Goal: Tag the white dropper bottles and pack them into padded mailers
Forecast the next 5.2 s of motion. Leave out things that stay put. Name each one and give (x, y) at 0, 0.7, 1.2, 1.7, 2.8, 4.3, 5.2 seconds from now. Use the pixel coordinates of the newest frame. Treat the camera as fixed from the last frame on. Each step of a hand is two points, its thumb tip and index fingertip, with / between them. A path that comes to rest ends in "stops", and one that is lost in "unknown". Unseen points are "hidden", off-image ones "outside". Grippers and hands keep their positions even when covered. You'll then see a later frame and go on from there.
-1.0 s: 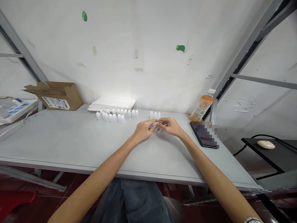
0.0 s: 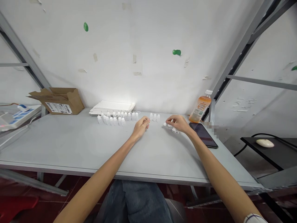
small white tag: (165, 125) (154, 126) (154, 128) stops
right hand: (168, 122)/(167, 124) (156, 123)/(156, 126) (155, 128)/(153, 128) (153, 124)/(158, 134) (153, 129)/(155, 131) (153, 126)/(158, 133) (159, 119)/(159, 126)

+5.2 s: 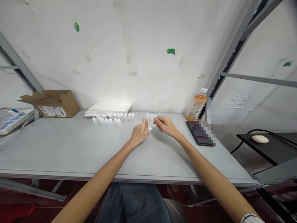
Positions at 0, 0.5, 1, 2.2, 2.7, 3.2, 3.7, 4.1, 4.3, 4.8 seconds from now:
small white dropper bottle: hidden hidden (148, 126) (149, 125) (149, 126) (150, 125) (146, 124) (141, 123) (139, 123) (128, 125)
small white tag: (150, 129) (151, 131) (150, 127) (150, 127) (150, 127) (151, 125) (148, 123) (142, 122) (140, 122) (129, 123)
left hand: (147, 123)/(148, 126) (149, 125)/(150, 128) (149, 123)/(146, 129) (149, 122)/(145, 129) (149, 123)/(146, 130) (150, 123)/(152, 126) (150, 126)/(148, 126) (145, 125)/(142, 126) (142, 124)/(139, 126) (131, 125)/(128, 129)
right hand: (154, 119)/(155, 126) (153, 122)/(151, 124) (154, 122)/(153, 124) (152, 123)/(151, 126) (151, 125)/(150, 128) (154, 123)/(152, 125) (156, 120)/(154, 119) (156, 121)/(154, 123) stops

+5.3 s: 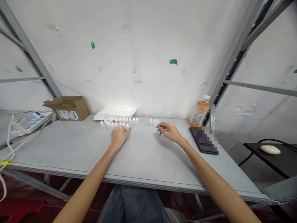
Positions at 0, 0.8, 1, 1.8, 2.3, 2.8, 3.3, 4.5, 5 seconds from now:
small white dropper bottle: (158, 122) (158, 122) (157, 122) (154, 128) (152, 130) (152, 131) (153, 131) (154, 130) (153, 128)
thin white plastic tie: hidden hidden hidden hidden hidden hidden (172, 134) (159, 128) (157, 127)
left hand: (130, 128)/(126, 134) (154, 126)/(148, 132) (155, 130)/(150, 135) (156, 130)/(156, 127) (152, 132)/(154, 129) (153, 133)/(154, 129) (154, 133)/(155, 130) (157, 132)/(158, 127) (157, 131)/(157, 126)
right hand: (160, 127)/(157, 130) (161, 124)/(160, 119) (159, 123)/(158, 119) (158, 124)/(156, 126) (173, 126)/(172, 127) (174, 127)/(173, 128) (174, 137)/(176, 137) (160, 128)/(161, 129) (158, 128)/(157, 129)

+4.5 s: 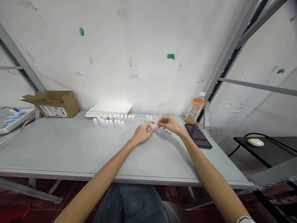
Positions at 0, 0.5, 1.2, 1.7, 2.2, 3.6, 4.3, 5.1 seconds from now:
left hand: (155, 129)/(155, 124) (155, 128)/(154, 123) (157, 129)/(153, 126) (158, 129)/(152, 127) (159, 133)/(154, 128) (155, 129)/(155, 132) (153, 126)/(154, 122) (152, 128)/(153, 127)
right hand: (157, 125)/(158, 125) (156, 125)/(155, 125) (156, 124)/(154, 126) (154, 127)/(156, 131) (158, 131)/(158, 133) (154, 127)/(156, 127) (155, 124)/(155, 119) (151, 125)/(152, 127)

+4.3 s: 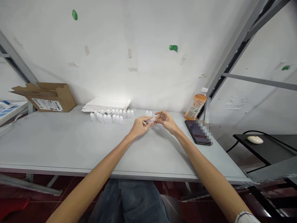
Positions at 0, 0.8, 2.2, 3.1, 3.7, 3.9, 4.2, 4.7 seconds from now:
left hand: (153, 122)/(154, 118) (152, 124)/(152, 123) (154, 120)/(151, 128) (151, 121)/(152, 120) (152, 122)/(153, 120) (152, 123)/(153, 120) (154, 124)/(156, 124) (151, 123)/(152, 117)
right hand: (155, 120)/(155, 115) (151, 121)/(152, 123) (153, 122)/(151, 123) (151, 120)/(152, 121) (152, 121)/(152, 121) (152, 121)/(153, 121) (153, 119)/(152, 120) (169, 120)/(171, 122)

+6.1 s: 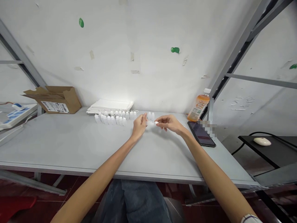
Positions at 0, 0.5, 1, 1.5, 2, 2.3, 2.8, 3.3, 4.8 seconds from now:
small white tag: (157, 123) (154, 124) (154, 125) (154, 124) (154, 123) (153, 123) (153, 123) (152, 124) (151, 126)
right hand: (156, 125)/(154, 124) (154, 125)/(153, 126) (153, 120)/(157, 128) (153, 125)/(154, 124) (154, 118)/(153, 125) (153, 125)/(153, 123) (153, 123)/(153, 125) (151, 119)/(152, 127) (151, 120)/(155, 128)

